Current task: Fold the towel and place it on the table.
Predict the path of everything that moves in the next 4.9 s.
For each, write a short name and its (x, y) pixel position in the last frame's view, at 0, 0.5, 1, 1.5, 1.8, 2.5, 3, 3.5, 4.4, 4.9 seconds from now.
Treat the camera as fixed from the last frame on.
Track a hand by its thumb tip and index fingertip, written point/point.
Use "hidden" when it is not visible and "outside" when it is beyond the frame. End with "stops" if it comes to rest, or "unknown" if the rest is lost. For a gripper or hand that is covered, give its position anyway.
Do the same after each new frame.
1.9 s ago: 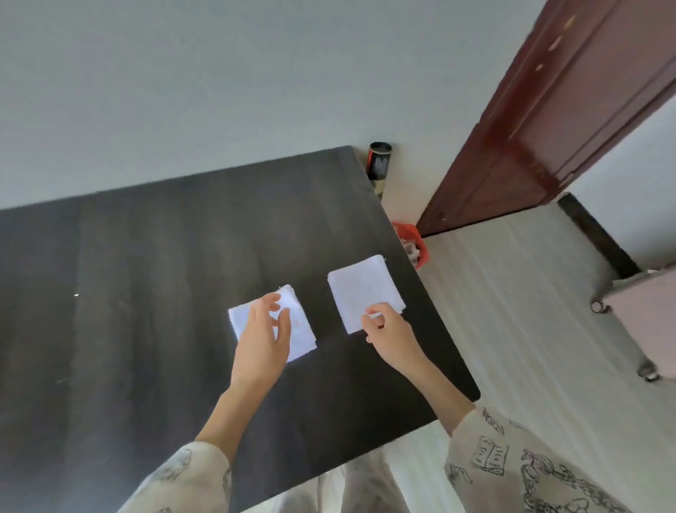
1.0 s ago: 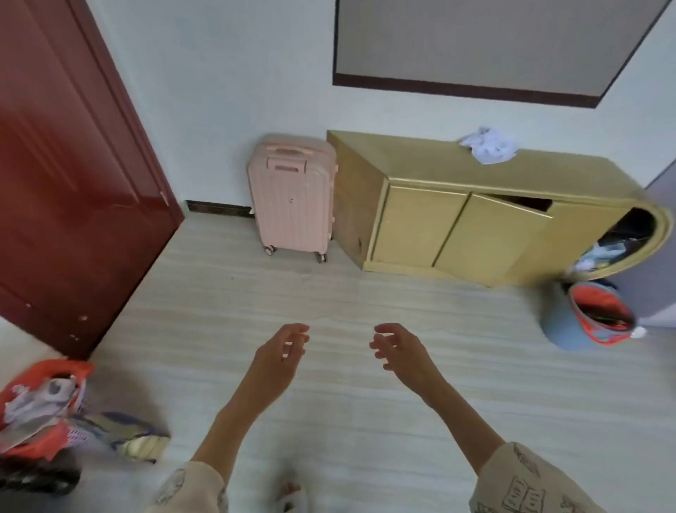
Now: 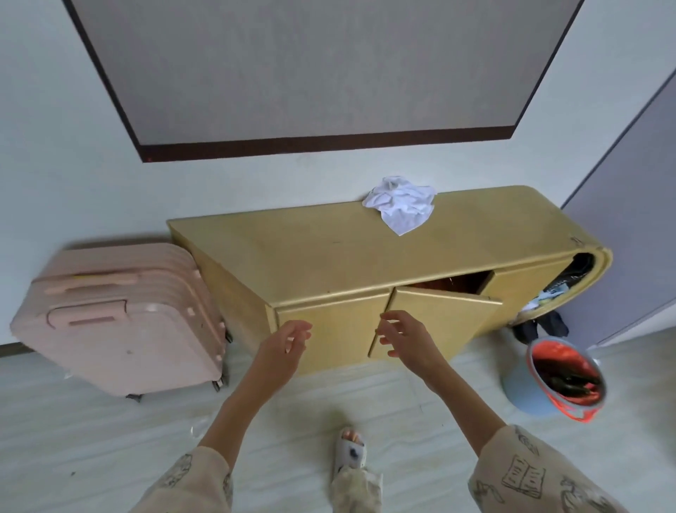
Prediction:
white square towel: (404, 212) (404, 212) (404, 212) (403, 208) (406, 188) (409, 162) (326, 166) (307, 176) (321, 242) (320, 244)
left hand: (303, 332)/(312, 326) (331, 236)/(336, 237) (341, 226)/(344, 233) (351, 232)/(354, 238) (366, 216)/(368, 218) (378, 151)/(381, 152) (295, 142)/(290, 149) (275, 182)/(273, 184) (283, 236)/(283, 239) (281, 235)/(284, 239)
right hand: (381, 321)/(377, 317) (386, 233)/(384, 235) (389, 228)/(393, 227) (402, 230)/(400, 231) (408, 201)/(408, 204) (434, 122)/(427, 127) (353, 128)/(351, 136) (345, 169)/(343, 177) (349, 226)/(348, 231) (348, 227)/(349, 234)

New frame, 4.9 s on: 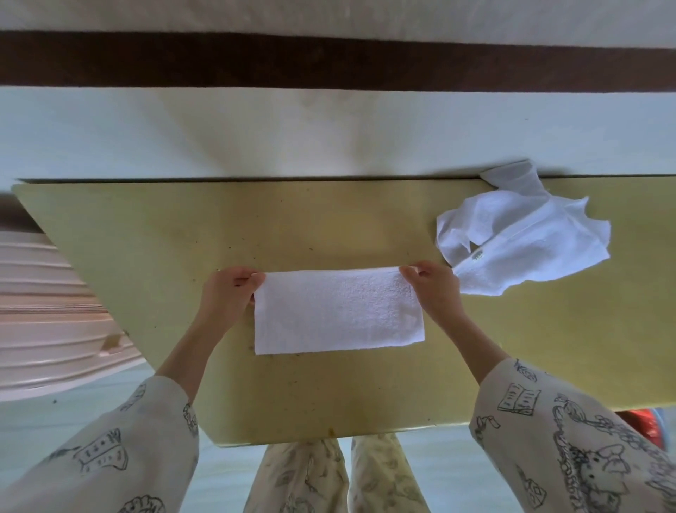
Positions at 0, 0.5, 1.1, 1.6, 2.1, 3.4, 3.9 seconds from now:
white square towel: (338, 310) (339, 309) (339, 307) (333, 310) (332, 309) (399, 311) (395, 308)
left hand: (259, 273)/(266, 275) (258, 269)/(256, 268) (326, 309)/(323, 278) (250, 295)/(220, 284) (265, 288)/(250, 291) (382, 279)/(376, 281) (410, 291)/(403, 285)
right hand: (404, 265)/(402, 273) (406, 258)/(409, 268) (364, 300)/(369, 271) (362, 299)/(369, 267) (362, 301)/(370, 267) (425, 308)/(411, 301) (421, 303)/(406, 304)

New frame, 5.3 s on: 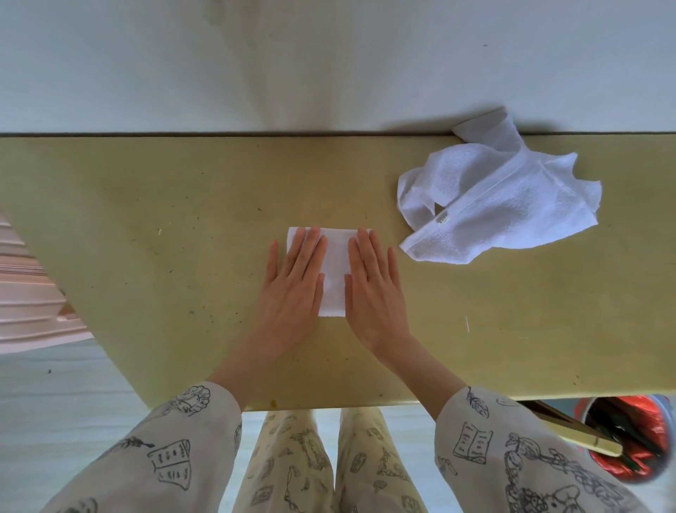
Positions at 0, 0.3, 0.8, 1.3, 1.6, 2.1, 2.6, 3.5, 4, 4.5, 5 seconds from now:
white square towel: (333, 272) (334, 273) (334, 271) (318, 293) (313, 297) (280, 312) outside hidden hidden hidden hidden
left hand: (317, 271)/(315, 237) (319, 274)/(316, 237) (315, 279)/(311, 241) (293, 308)/(287, 274) (285, 319)/(283, 292) (193, 372)/(195, 336) outside unknown
right hand: (354, 274)/(357, 243) (345, 273)/(358, 239) (406, 254)/(397, 242) (338, 277)/(354, 277) (327, 288)/(341, 285) (252, 322)/(256, 317) outside unknown

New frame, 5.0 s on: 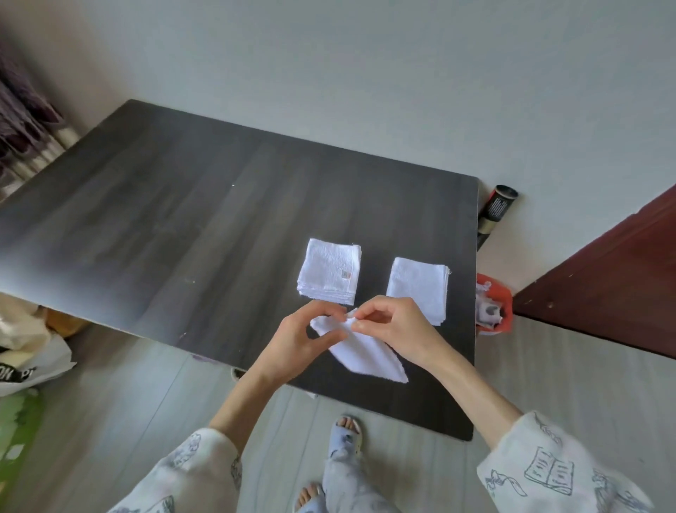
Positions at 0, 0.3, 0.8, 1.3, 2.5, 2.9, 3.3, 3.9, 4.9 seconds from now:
white square towel: (361, 349) (362, 305) (340, 289) (328, 279) (331, 267) (331, 267) hidden hidden hidden
left hand: (345, 332)/(348, 318) (351, 287)/(347, 289) (331, 275)/(324, 279) (310, 238)/(315, 240) (319, 227)/(317, 218) (443, 308)/(449, 306) outside unknown
right hand: (348, 322)/(348, 317) (358, 284)/(361, 279) (346, 257)/(349, 255) (356, 247)/(364, 242) (377, 252)/(383, 252) (531, 378)/(531, 371) outside unknown

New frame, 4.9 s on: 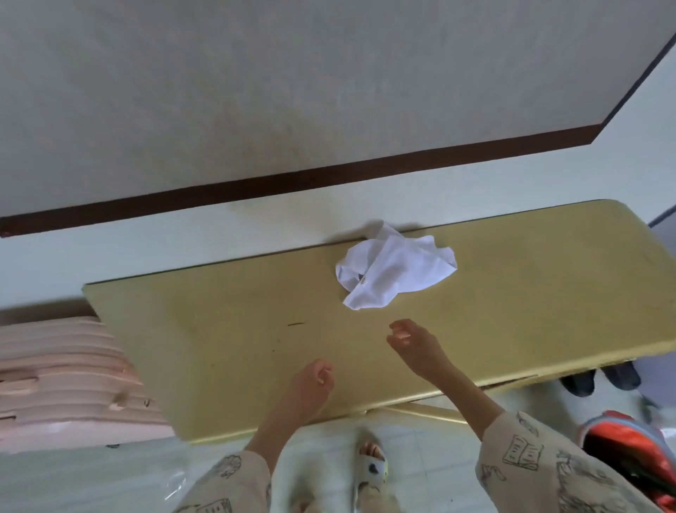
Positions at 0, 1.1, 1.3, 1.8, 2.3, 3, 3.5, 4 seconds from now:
white square towel with tag: (393, 272) (387, 257) (357, 255) (269, 279) (192, 250) (246, 330) (256, 328) (257, 327)
left hand: (330, 373)/(331, 368) (366, 224)/(373, 226) (358, 200)/(371, 205) (212, 209)/(226, 208) (96, 227)/(111, 224) (189, 334)/(191, 338) (203, 309)/(205, 311) (201, 311)/(204, 312)
right hand: (388, 338)/(388, 327) (414, 263)/(421, 242) (371, 252)/(365, 225) (267, 252)/(281, 246) (224, 208)/(230, 210) (288, 311)/(293, 313) (294, 290)/(298, 291) (294, 289)/(300, 293)

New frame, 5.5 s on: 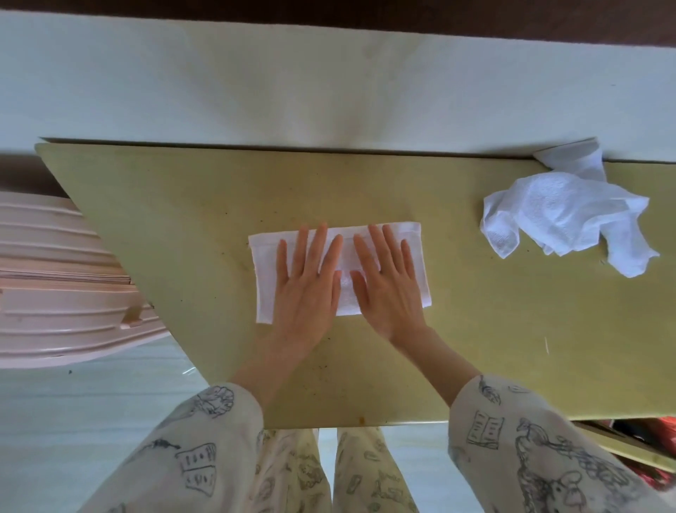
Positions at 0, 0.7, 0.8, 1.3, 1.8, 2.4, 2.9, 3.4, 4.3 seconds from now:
white square towel with tag: (341, 272) (337, 273) (337, 273) (338, 272) (339, 275) (386, 267) (390, 267) (391, 270) (399, 303)
left hand: (333, 272)/(333, 242) (265, 269)/(237, 239) (260, 266)/(231, 255) (267, 264)/(254, 268) (258, 248)/(264, 264) (394, 236)/(389, 234) (418, 243)/(416, 235) (387, 234)/(397, 220) (386, 258)/(386, 253)
right hand: (357, 268)/(361, 239) (360, 273)/(372, 232) (360, 272)/(372, 231) (359, 272)/(371, 233) (359, 274)/(370, 234) (433, 270)/(419, 260) (431, 265)/(412, 258) (423, 265)/(418, 256) (452, 294)/(449, 290)

